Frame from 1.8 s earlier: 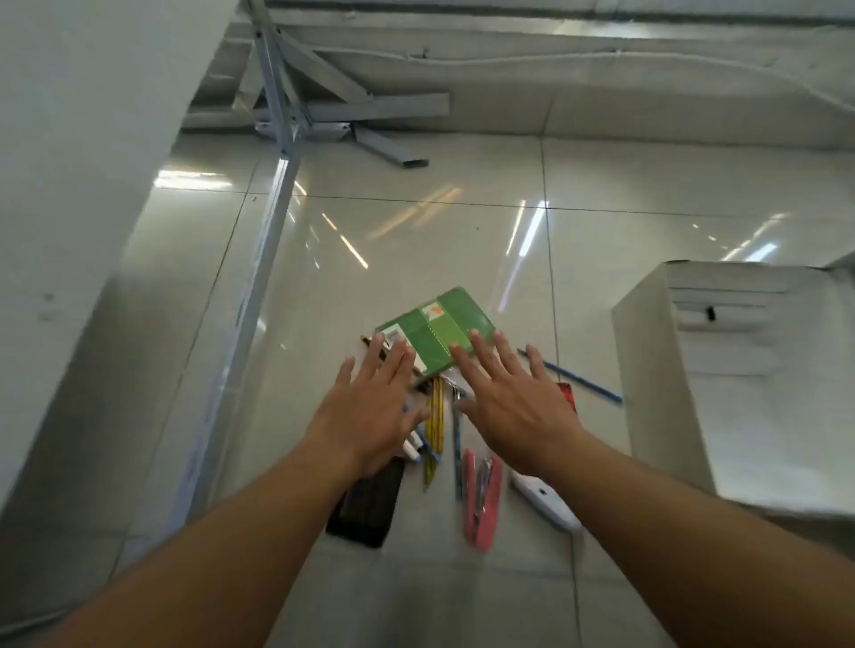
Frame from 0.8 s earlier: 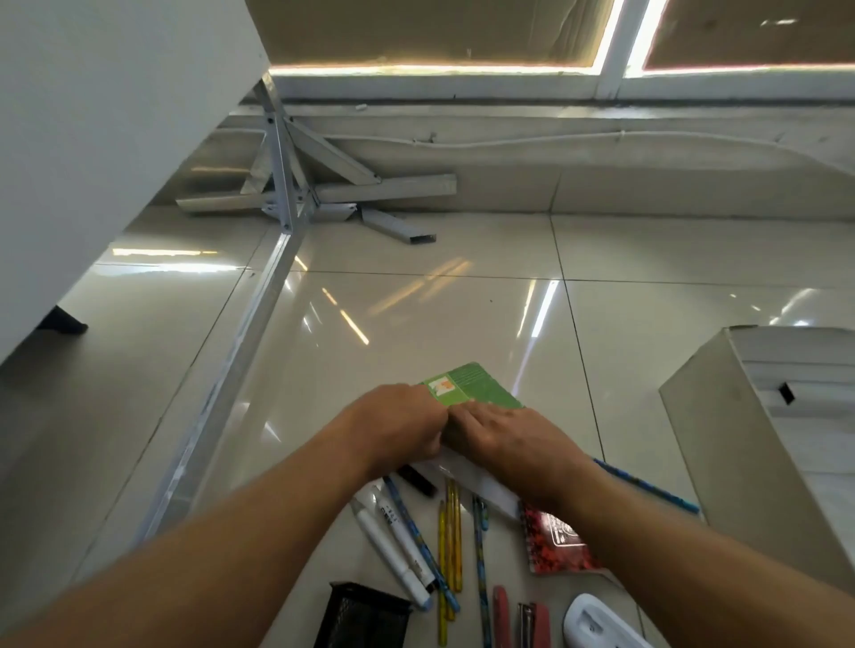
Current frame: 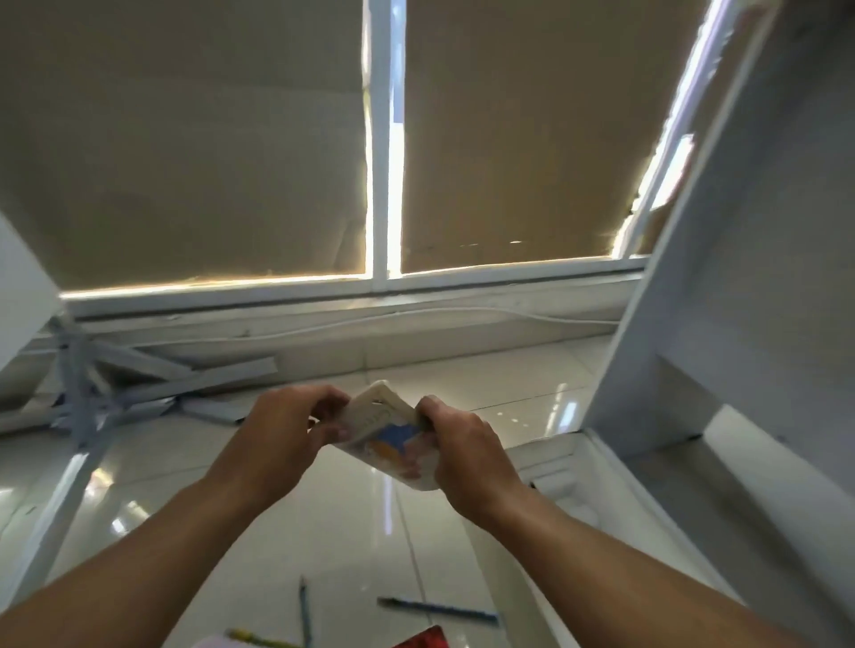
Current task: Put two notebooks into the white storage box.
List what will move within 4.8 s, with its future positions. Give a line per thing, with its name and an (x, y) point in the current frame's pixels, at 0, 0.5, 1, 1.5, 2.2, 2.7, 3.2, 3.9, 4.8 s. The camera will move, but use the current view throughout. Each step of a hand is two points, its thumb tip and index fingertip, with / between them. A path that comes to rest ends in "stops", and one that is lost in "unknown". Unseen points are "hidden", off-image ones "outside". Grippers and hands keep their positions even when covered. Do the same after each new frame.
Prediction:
green notebook with illustrated cover: (387, 436) (542, 478) (534, 497) (548, 456) (526, 483) (507, 483) stops
red patterned notebook: (427, 640) (427, 640) (427, 640) (427, 640) (427, 640) (427, 640) (427, 640) (427, 640) outside
left hand: (348, 429)/(360, 404) (495, 432)/(518, 419) (528, 456)/(538, 444) (499, 435)/(500, 426) (530, 461)/(520, 439) (491, 439)/(494, 434) (489, 446)/(493, 445) (469, 471)/(461, 439) outside
right hand: (422, 441)/(420, 439) (586, 486)/(567, 476) (547, 507)/(550, 492) (562, 478)/(560, 461) (538, 476)/(546, 452) (534, 489)/(524, 485) (536, 492)/(533, 487) (504, 453)/(508, 438) outside

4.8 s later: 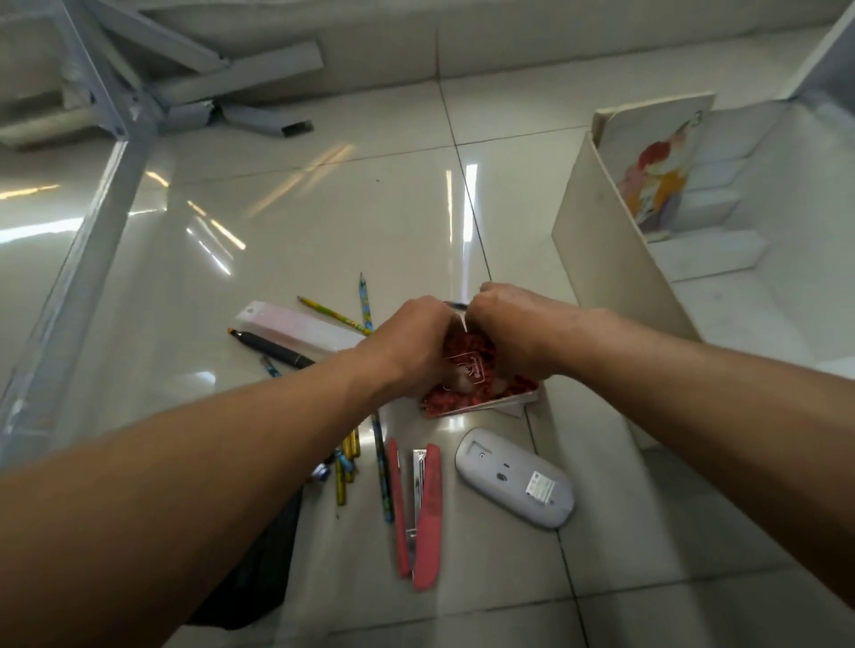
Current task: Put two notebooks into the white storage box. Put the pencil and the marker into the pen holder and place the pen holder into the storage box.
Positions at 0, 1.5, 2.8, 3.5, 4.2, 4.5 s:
red patterned notebook: (474, 371) (772, 149) (747, 171) (718, 183) hidden hidden
black mesh pen holder: hidden hidden hidden (234, 546) (243, 514) (131, 415)
left hand: (466, 385)/(464, 358) (770, 93)/(776, 107) (700, 209)/(735, 177) (338, 304)/(329, 299) (306, 547)/(212, 491) (205, 416)/(131, 415)
right hand: (494, 380)/(482, 348) (745, 164)/(765, 149) (695, 222)/(689, 197) (402, 353)/(400, 343) (211, 510)/(238, 495) (92, 415)/(106, 374)

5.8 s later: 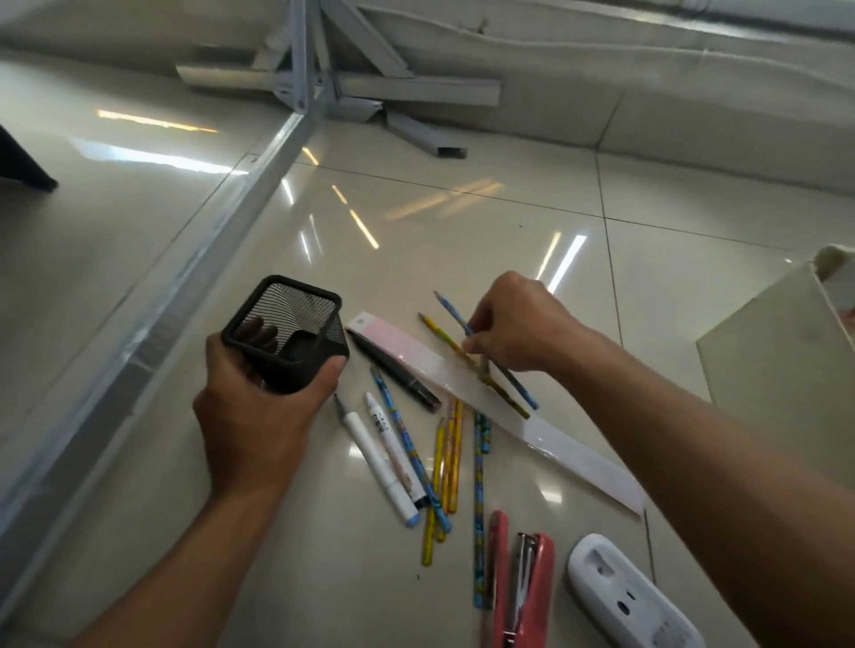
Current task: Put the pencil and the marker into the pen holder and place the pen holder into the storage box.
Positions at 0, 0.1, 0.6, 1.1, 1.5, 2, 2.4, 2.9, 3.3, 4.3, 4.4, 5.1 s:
blue patterned pencil: (486, 350) (472, 352) (325, 156) (289, 283) (285, 298) (270, 291) (275, 294) (283, 309) (278, 293) stops
yellow patterned pencil: (473, 365) (473, 366) (311, 173) (263, 273) (285, 294) (275, 287) (278, 288) hidden hidden hidden hidden hidden
blue patterned pencil: (486, 434) (486, 434) (486, 434) (486, 434) (486, 434) (483, 379) (432, 227) (262, 277) (284, 290) stops
blue patterned pencil: (410, 449) (410, 449) (410, 449) (410, 449) (410, 449) (410, 449) (410, 449) (410, 449) (410, 449) (277, 199) (260, 248) (282, 285)
ruler in red-ended plastic sleeve: (497, 410) (497, 410) (497, 410) (497, 410) (497, 410) (497, 410) (467, 394) (407, 426) stops
left hand: (341, 356)/(263, 327) (342, 359)/(265, 327) (339, 360)/(269, 321) (340, 366)/(276, 327) (337, 361)/(274, 329) (343, 356)/(279, 329) (341, 359)/(275, 330) (339, 361)/(278, 334) (339, 361)/(275, 330) (342, 364)/(281, 334) (341, 364)/(281, 336) (342, 362)/(279, 329)
right hand: (463, 343)/(470, 332) (449, 344)/(459, 326) (297, 148)/(301, 143) (273, 294)/(280, 286) (417, 258)/(431, 260) (457, 356)/(493, 353) (430, 202)/(441, 180) (259, 274)/(269, 259) (372, 339)/(381, 337) (277, 195)/(294, 164) (258, 244)/(270, 220) (408, 374)/(429, 368)

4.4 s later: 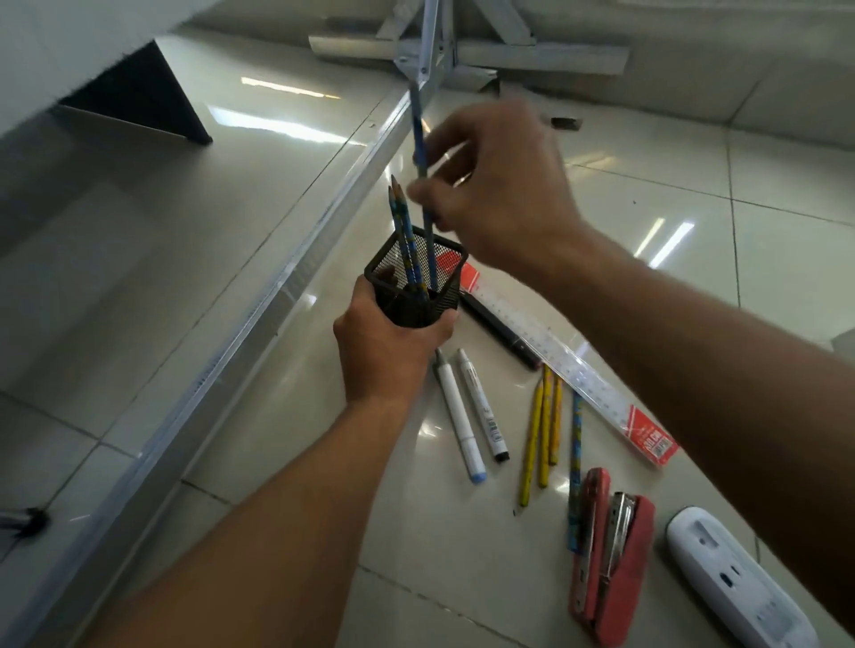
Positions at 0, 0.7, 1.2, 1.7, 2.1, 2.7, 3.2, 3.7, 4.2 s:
blue patterned pencil: (423, 187) (418, 232) (420, 231) (418, 232) (418, 230) (417, 231) (415, 232) stops
blue patterned pencil: (576, 470) (576, 470) (582, 478) (560, 445) (569, 444) (564, 452) (445, 158) (425, 242) (423, 234)
short orange-yellow pencil: (556, 420) (556, 420) (556, 420) (556, 420) (564, 404) (559, 403) (438, 130) (429, 208) (423, 261)
right hand: (415, 186)/(425, 166) (526, 325)/(546, 322) (585, 416)/(592, 410) (561, 386)/(565, 383) (544, 387)/(561, 377) (560, 399)/(555, 390) (442, 136)/(444, 114) (410, 236)/(431, 209) (521, 347)/(546, 354)

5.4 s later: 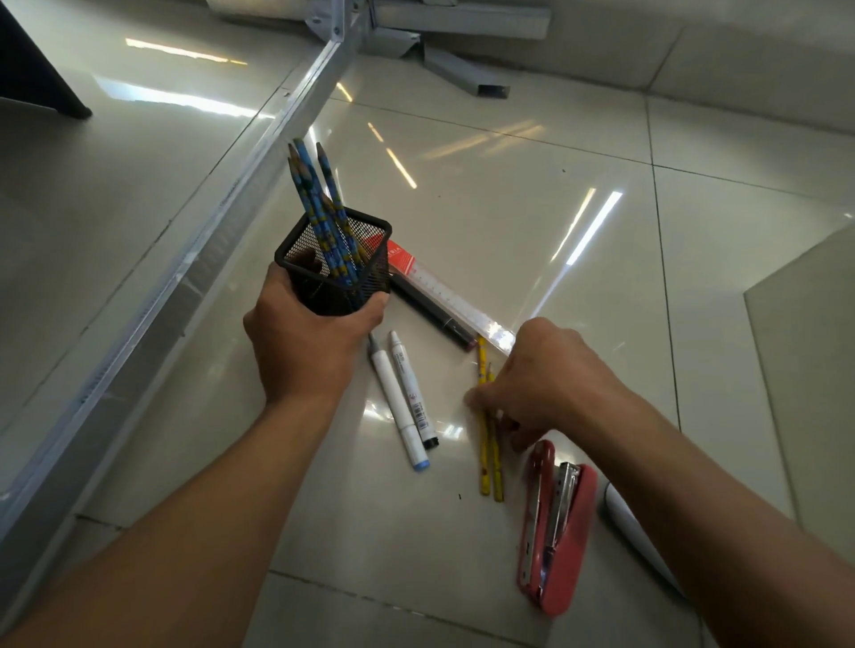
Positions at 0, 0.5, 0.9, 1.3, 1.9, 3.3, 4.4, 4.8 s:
black mesh pen holder: (334, 262) (335, 261) (336, 262) (339, 263) (330, 279) (339, 266) (319, 278) (325, 279)
pair of yellow pencils: (489, 428) (487, 425) (514, 458) (350, 54) (294, 199) (308, 227) hidden hidden
black marker with orange tip: (433, 313) (433, 313) (433, 313) (433, 313) (433, 313) (329, 99) (274, 202) (286, 229)
left hand: (387, 290)/(329, 258) (387, 291)/(326, 258) (386, 292)/(326, 260) (387, 294)/(325, 258) (384, 298)/(323, 252) (385, 295)/(322, 250) (370, 295)/(329, 265) (379, 294)/(323, 251)
right hand: (469, 399)/(503, 402) (471, 400)/(492, 412) (497, 430)/(507, 442) (345, 37)/(351, 24) (292, 240)/(313, 204) (328, 124)/(350, 102) (257, 202)/(283, 184) (267, 243)/(303, 203)

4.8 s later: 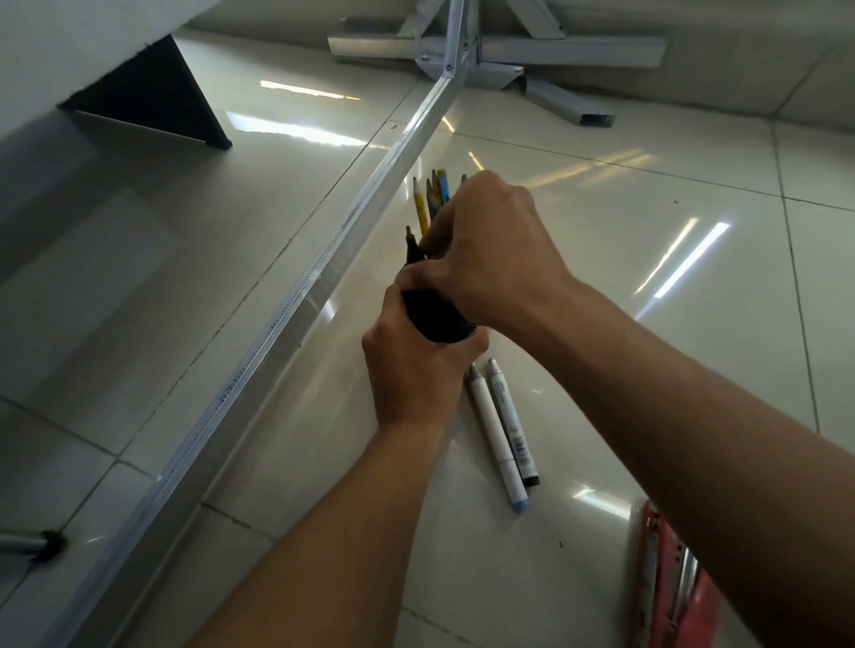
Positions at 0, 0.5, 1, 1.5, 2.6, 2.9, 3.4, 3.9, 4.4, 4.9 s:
black mesh pen holder: (436, 305) (450, 290) (449, 291) (449, 290) (444, 296) (446, 294) (451, 292) (448, 293) (439, 300) (436, 300)
blue patterned pencil: hidden (453, 234) (453, 238) (453, 237) (451, 234) (451, 233) (451, 234) (451, 233) (447, 192) (446, 204)
blue patterned pencil: hidden (469, 234) (468, 238) (467, 236) (467, 222) (467, 230) (466, 233) (468, 233) (467, 195) (468, 197)
pair of yellow pencils: hidden (430, 250) (430, 251) (430, 252) (430, 248) (429, 249) (429, 249) (429, 246) (424, 226) (421, 215)
white marker with black end: (513, 422) (513, 422) (500, 430) (522, 419) (478, 277) (479, 268) (488, 269) (488, 269) hidden hidden
white marker with blue end: (498, 440) (498, 440) (498, 440) (498, 440) (498, 440) (498, 440) (487, 441) (541, 157) (444, 268) (439, 272)
right hand: (392, 268)/(424, 232) (481, 406)/(511, 373) (475, 409)/(500, 402) (493, 393)/(513, 380) (472, 230)/(481, 234) (471, 255)/(523, 212) (442, 421)/(499, 413) (520, 132)/(548, 148) (431, 256)/(443, 218) (427, 268)/(444, 243)

